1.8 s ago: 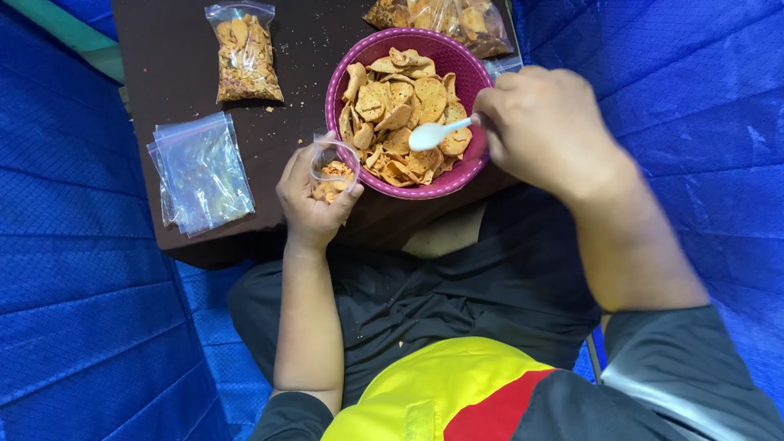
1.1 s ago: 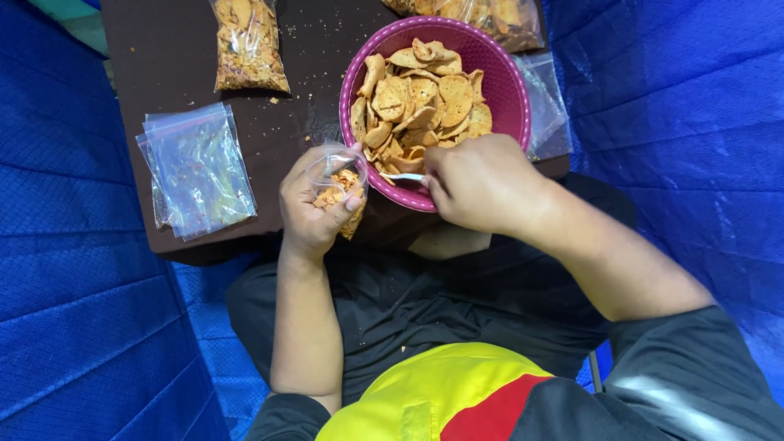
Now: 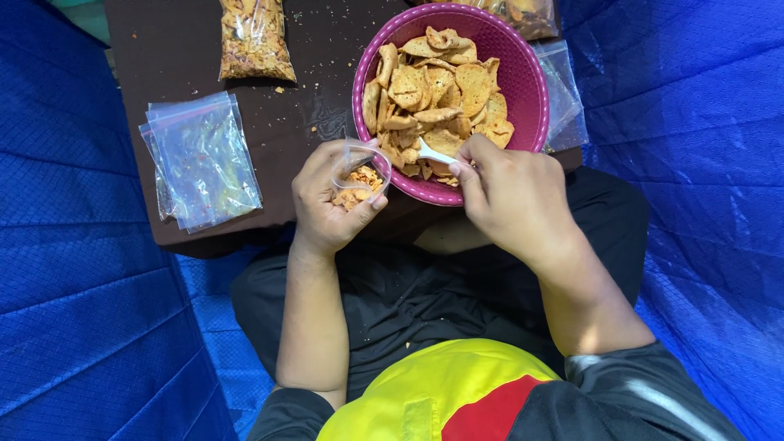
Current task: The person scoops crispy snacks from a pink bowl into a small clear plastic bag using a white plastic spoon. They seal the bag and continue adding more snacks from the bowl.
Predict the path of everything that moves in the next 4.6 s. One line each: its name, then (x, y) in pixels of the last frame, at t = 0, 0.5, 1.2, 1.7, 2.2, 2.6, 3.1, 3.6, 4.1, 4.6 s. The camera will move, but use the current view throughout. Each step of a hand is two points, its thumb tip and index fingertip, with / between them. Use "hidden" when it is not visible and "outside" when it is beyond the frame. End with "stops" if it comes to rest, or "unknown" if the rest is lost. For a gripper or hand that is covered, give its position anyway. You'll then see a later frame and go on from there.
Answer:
white plastic spoon: (440, 157) (486, 125) (461, 155) (448, 159) (419, 170) (475, 169) (451, 177) (444, 161) (449, 150) (473, 131)
left hand: (391, 200)/(375, 153) (402, 208)/(367, 135) (411, 217)/(368, 130) (410, 220)/(367, 130) (412, 216)/(367, 130) (409, 212)/(366, 133) (412, 213)/(369, 129) (407, 212)/(371, 136) stops
right hand: (462, 171)/(469, 169) (525, 147)/(522, 154) (495, 167)/(495, 170) (486, 170)/(481, 170) (465, 187)/(465, 183) (506, 165)/(512, 162) (475, 177)/(481, 181) (457, 169)/(469, 169) (467, 159)/(476, 160) (512, 146)/(515, 153)

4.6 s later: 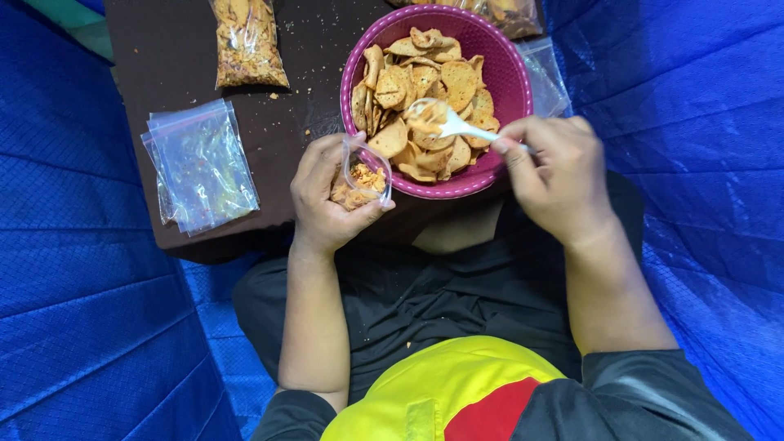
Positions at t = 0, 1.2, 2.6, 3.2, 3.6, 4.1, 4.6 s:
white plastic spoon: (459, 126) (466, 128) (464, 129) (462, 148) (473, 122) stops
right hand: (497, 139)/(501, 146) (500, 143)/(508, 148) (512, 165)/(497, 141) (515, 160)/(492, 150) (537, 155)/(517, 154) (532, 148)/(506, 144) (520, 154)/(514, 141)

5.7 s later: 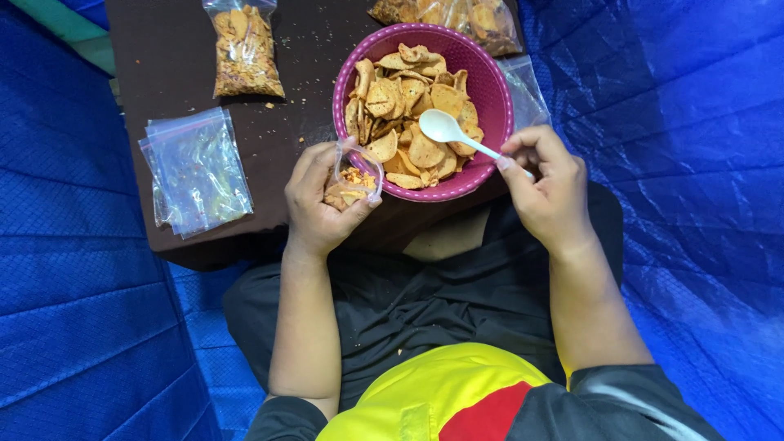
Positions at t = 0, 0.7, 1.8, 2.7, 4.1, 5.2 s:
white plastic spoon: (464, 138) (461, 164) (437, 176) (418, 161) (467, 116) (445, 129)
right hand: (503, 159)/(506, 151) (496, 164)/(499, 156) (440, 170)/(440, 175) (430, 166)/(438, 167) (495, 131)/(490, 144) (469, 144)/(477, 147)

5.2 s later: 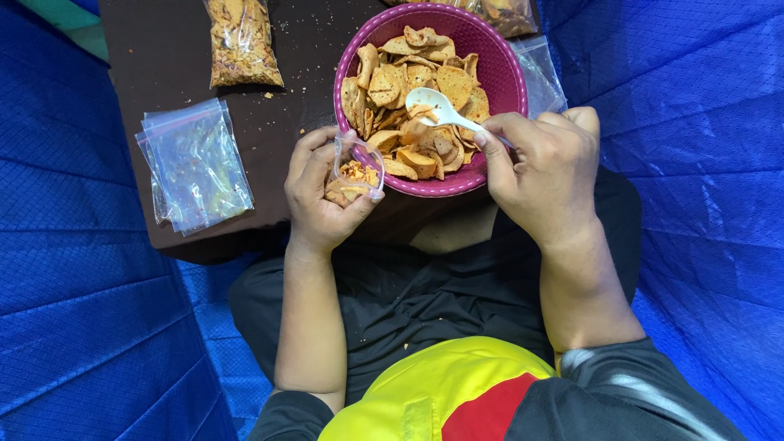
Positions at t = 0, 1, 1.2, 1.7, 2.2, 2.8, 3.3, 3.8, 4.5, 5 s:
white plastic spoon: (453, 116) (420, 133) (450, 110) (462, 97) (426, 104) (445, 79) (455, 116) (435, 53) (459, 67) (416, 63)
small open clear zip bag of snacks: (355, 173) (354, 175) (353, 175) (341, 171) (338, 165) (334, 165) (334, 151) (340, 153) stops
left hand: (386, 192)/(352, 138) (387, 195)/(350, 136) (385, 195)/(349, 139) (368, 185)/(330, 130) (368, 178)/(327, 130) (376, 180)/(328, 128) (374, 168)/(335, 105) (380, 173)/(340, 112) (378, 174)/(338, 116) (371, 170)/(337, 113)
right hand: (480, 132)/(488, 136) (453, 153)/(455, 145) (487, 131)/(480, 116) (493, 100)/(482, 91) (473, 121)/(446, 114) (494, 95)/(476, 87) (499, 111)/(484, 118) (492, 84)/(470, 70) (508, 72)/(491, 66) (436, 48)/(434, 58)

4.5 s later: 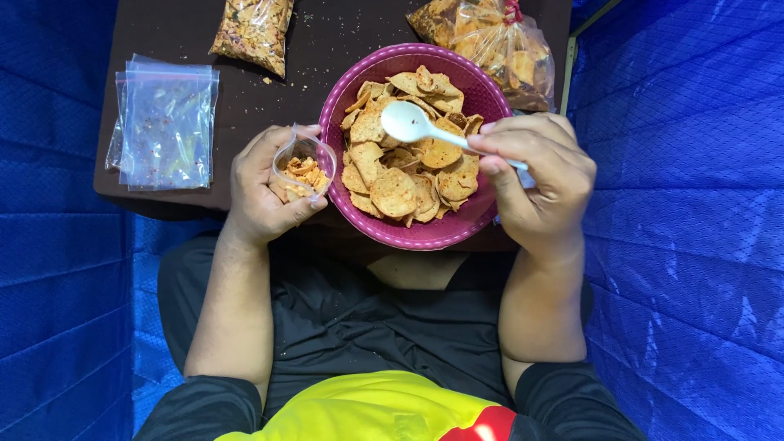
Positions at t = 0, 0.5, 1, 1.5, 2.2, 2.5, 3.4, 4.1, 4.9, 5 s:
white plastic spoon: (439, 134) (393, 117) (385, 112) (346, 125) (373, 147) (369, 148) (358, 178) (394, 202) (395, 232) (410, 237)
left hand: (333, 203)/(315, 131) (327, 197)/(316, 128) (326, 196)/(315, 130) (326, 191)/(315, 126) (326, 195)/(307, 132) (328, 193)/(309, 130) (322, 187)/(310, 130) (329, 203)/(312, 139) (336, 209)/(314, 141) (335, 208)/(315, 140)
right hand: (481, 159)/(472, 143) (414, 112)/(415, 117) (416, 113)/(409, 118) (338, 96)/(365, 103) (401, 148)/(391, 156) (386, 167)/(384, 167) (361, 214)/(373, 213) (428, 222)/(418, 221) (411, 283)/(421, 271) (437, 283)/(444, 276)

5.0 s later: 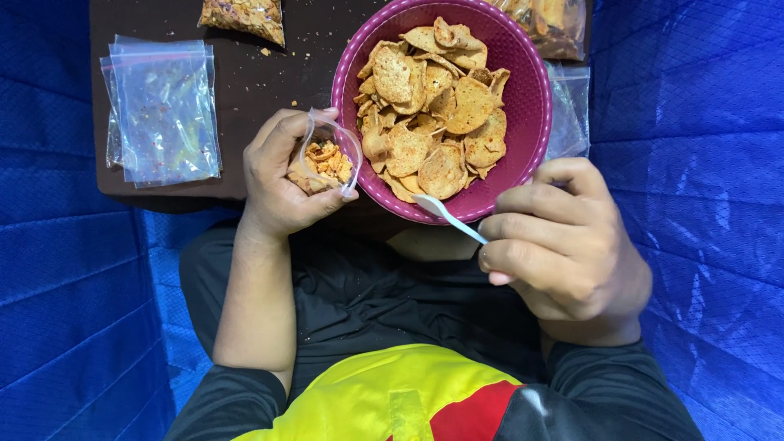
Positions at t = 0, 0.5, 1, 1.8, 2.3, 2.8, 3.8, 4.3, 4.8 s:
white plastic spoon: (451, 219) (434, 183) (463, 186) (458, 196) (465, 146) (484, 180) (444, 191) (453, 134) (485, 164)
right hand: (489, 269)/(490, 258) (450, 201)/(453, 208) (494, 155)/(481, 169) (481, 185)/(476, 205) (504, 149)/(489, 162) (537, 178)/(509, 195) (471, 201)/(472, 206) (502, 149)/(485, 157) (541, 138)/(519, 176)

